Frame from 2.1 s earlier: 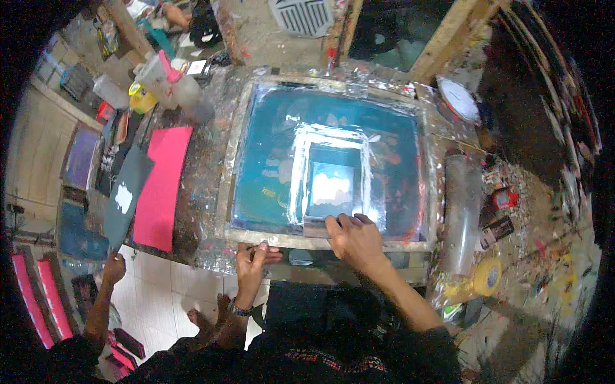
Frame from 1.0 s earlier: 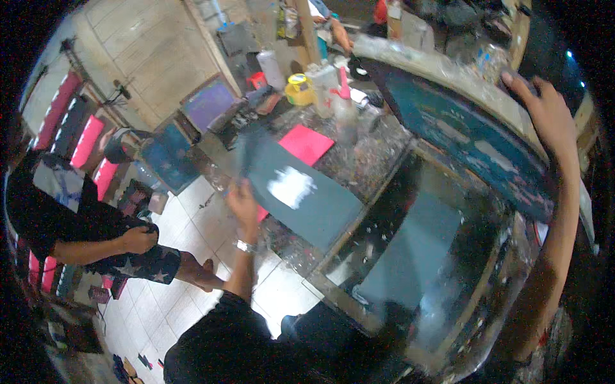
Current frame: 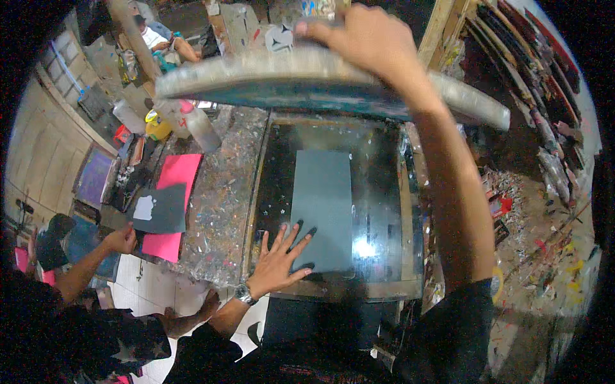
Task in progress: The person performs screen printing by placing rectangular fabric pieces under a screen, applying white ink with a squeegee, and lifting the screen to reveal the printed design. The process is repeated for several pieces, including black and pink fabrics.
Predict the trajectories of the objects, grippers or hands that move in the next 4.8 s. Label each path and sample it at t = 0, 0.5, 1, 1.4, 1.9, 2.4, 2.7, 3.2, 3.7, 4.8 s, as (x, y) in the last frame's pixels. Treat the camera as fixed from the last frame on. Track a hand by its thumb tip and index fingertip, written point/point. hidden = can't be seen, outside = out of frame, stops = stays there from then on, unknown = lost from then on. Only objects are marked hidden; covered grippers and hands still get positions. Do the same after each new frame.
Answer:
wooden screen printing frame: (327, 88) (320, 187) (320, 187) (322, 183) (321, 184) (316, 110) (319, 80) (346, 157) (330, 191) (324, 191)
squeegee: (322, 29) (324, 218) (328, 170) (327, 178) (321, 242) (320, 61) (339, 24) (311, 155) (325, 249) (325, 249)
dark gray fabric piece: (323, 209) (323, 209) (323, 209) (323, 209) (323, 209) (323, 209) (308, 203) (155, 191) stops
left hand: (310, 268)/(305, 232) (259, 255)/(254, 255) (261, 259)/(260, 261) (260, 258)/(259, 262) (257, 254)/(257, 257) (294, 167)/(288, 149) (260, 178)/(258, 177) (210, 215)/(194, 197) (246, 242)/(244, 246) (233, 248)/(235, 244)
right hand: (295, 32)/(342, 22) (320, 230)/(325, 215) (322, 174)/(329, 163) (323, 183)/(328, 169) (315, 252)/(321, 235) (299, 68)/(347, 57) (317, 29)/(358, 25) (288, 161)/(324, 143) (491, 249)/(496, 248) (502, 240)/(509, 238)

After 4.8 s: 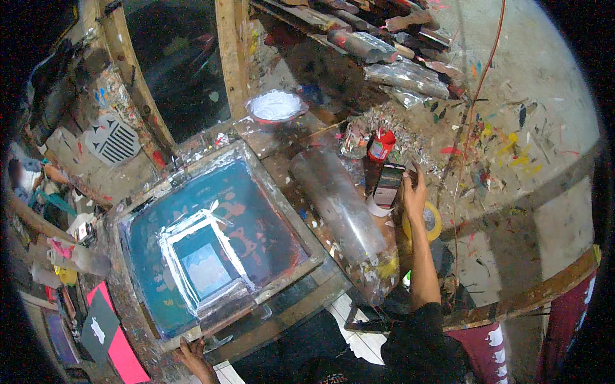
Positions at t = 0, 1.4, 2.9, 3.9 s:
wooden screen printing frame: (213, 245) (186, 252) (102, 167) (126, 163)
squeegee: (227, 309) (227, 309) (63, 106) hidden
pink fabric piece: hidden hidden (113, 334) (196, 298)
left hand: (180, 341)/(181, 336) (186, 331)/(189, 330) (137, 350)/(131, 342) (196, 323)/(170, 320)
right hand: (405, 173)/(413, 165) (261, 294)/(262, 270) (49, 131)/(88, 96) (53, 112)/(91, 69)

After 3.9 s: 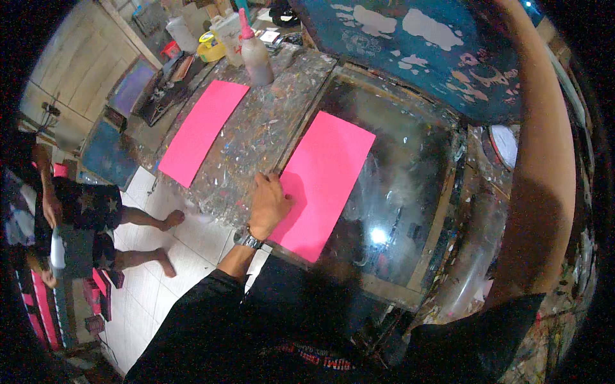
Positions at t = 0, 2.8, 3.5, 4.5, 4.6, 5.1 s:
wooden screen printing frame: (423, 48) (381, 168) (355, 173) (370, 168) (368, 169) (361, 158)
pink fabric piece: (322, 184) (330, 240) stops
ink spoon: hidden hidden (500, 143) (508, 161) (510, 160) (480, 145)
left hand: (289, 196)/(271, 169) (257, 185)/(257, 184) (242, 205)/(249, 207) (261, 203)/(264, 200) (260, 202)/(257, 196) (265, 202)/(265, 208)
right hand: outside (333, 225)/(356, 212) (510, 151)/(510, 147) (515, 166)/(512, 164) (517, 165)/(515, 164) (492, 174)/(487, 174)

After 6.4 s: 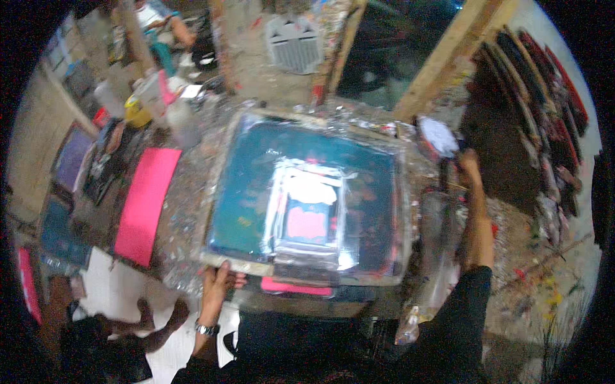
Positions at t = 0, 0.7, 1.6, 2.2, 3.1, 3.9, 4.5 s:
wooden screen printing frame: (307, 197) (300, 195) (299, 196) (302, 198) (305, 199) (318, 95) (314, 98)
squeegee: (306, 268) (312, 195) (304, 235) (311, 178) (298, 264) hidden hidden
pink fabric piece: (296, 286) (296, 286) (296, 286) (296, 286) (296, 286) (299, 226) (148, 209)
left hand: (225, 262)/(227, 267) (228, 263)/(230, 269) (225, 261)/(228, 270) (226, 263)/(229, 270) (224, 262)/(228, 271) (271, 189)/(268, 172) (260, 290)/(242, 241)
right hand: (456, 154)/(459, 157) (313, 203)/(318, 193) (302, 241)/(310, 226) (315, 189)/(321, 180) (303, 271)/(304, 263) (306, 12)/(365, 37) outside

